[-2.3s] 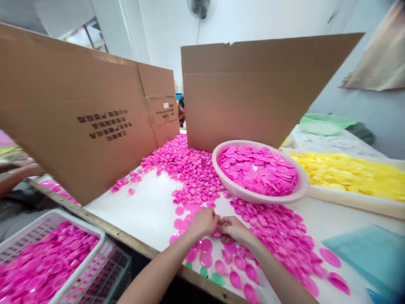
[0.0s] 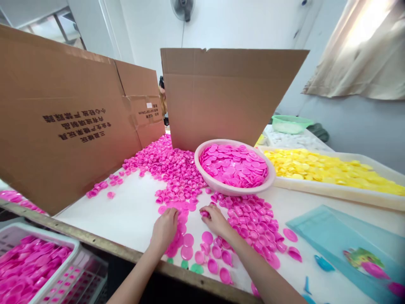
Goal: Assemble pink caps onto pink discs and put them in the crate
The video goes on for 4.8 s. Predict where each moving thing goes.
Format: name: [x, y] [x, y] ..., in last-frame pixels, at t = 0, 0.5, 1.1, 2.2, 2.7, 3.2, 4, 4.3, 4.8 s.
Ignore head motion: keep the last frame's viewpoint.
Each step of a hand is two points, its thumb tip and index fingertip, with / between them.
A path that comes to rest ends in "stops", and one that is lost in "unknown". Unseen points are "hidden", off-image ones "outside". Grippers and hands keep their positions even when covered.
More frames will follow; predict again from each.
pink plastic disc: [179, 216] [200, 212] [201, 222] [198, 220] hidden hidden hidden hidden hidden
pink plastic cap: hidden hidden hidden hidden [214, 200] [203, 214] [202, 211] [203, 213] [203, 218]
pink plastic disc: hidden hidden hidden hidden hidden [182, 215] [186, 211] [199, 215] [201, 222]
left hand: [178, 213]/[180, 216] [197, 205]/[199, 210] [203, 204]/[202, 209] [200, 202]/[198, 213] [116, 216]/[114, 215] [183, 214]/[180, 213] [190, 209]/[188, 211] [199, 210]/[197, 211] [200, 218]/[198, 219]
right hand: [205, 214]/[200, 210] [205, 209]/[202, 205] [205, 222]/[204, 222] [196, 220]/[197, 219] [214, 205]/[212, 198] [203, 215]/[201, 209] [202, 214]/[198, 206] [203, 211]/[202, 208] [203, 221]/[203, 219]

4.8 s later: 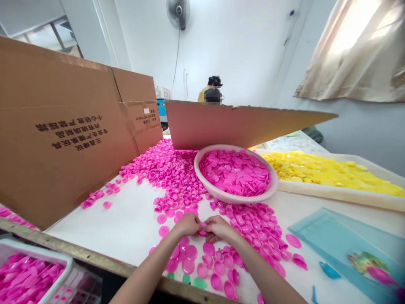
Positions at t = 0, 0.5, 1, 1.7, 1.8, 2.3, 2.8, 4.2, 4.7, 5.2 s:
pink plastic cap: [204, 227] [204, 233] [203, 231] hidden hidden hidden hidden hidden [202, 222] [201, 218]
pink plastic disc: [202, 231] [201, 238] [200, 237] hidden hidden hidden hidden hidden [201, 223] [200, 220]
left hand: [201, 228]/[199, 228] [202, 212]/[202, 212] [202, 212]/[203, 213] [205, 218]/[203, 223] [206, 219]/[203, 224] [204, 215]/[202, 221] [204, 215]/[203, 221] [202, 214]/[202, 221] [199, 209]/[201, 219] [201, 207]/[199, 219]
right hand: [205, 230]/[204, 228] [203, 237]/[201, 235] [203, 237]/[201, 233] [200, 236]/[200, 235] [200, 235]/[200, 236] [201, 229]/[198, 231] [200, 230]/[199, 230] [199, 230]/[200, 231] [201, 225]/[198, 217] [199, 222]/[198, 219]

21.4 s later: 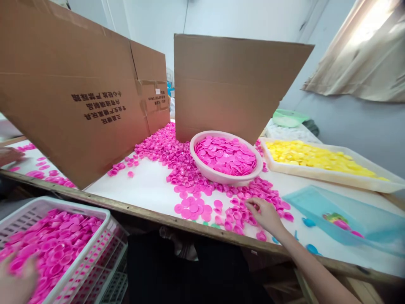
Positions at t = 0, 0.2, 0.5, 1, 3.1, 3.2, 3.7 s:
pink plastic cap: hidden hidden [226, 199] [223, 194] [115, 199] hidden hidden
pink plastic disc: hidden hidden [219, 205] [215, 199] [113, 198] hidden hidden
right hand: [245, 203]/[243, 205] [241, 199]/[237, 198] [227, 200]/[221, 198] [222, 194]/[219, 190] [239, 189]/[236, 193] [239, 189]/[236, 194] [228, 189]/[223, 192]

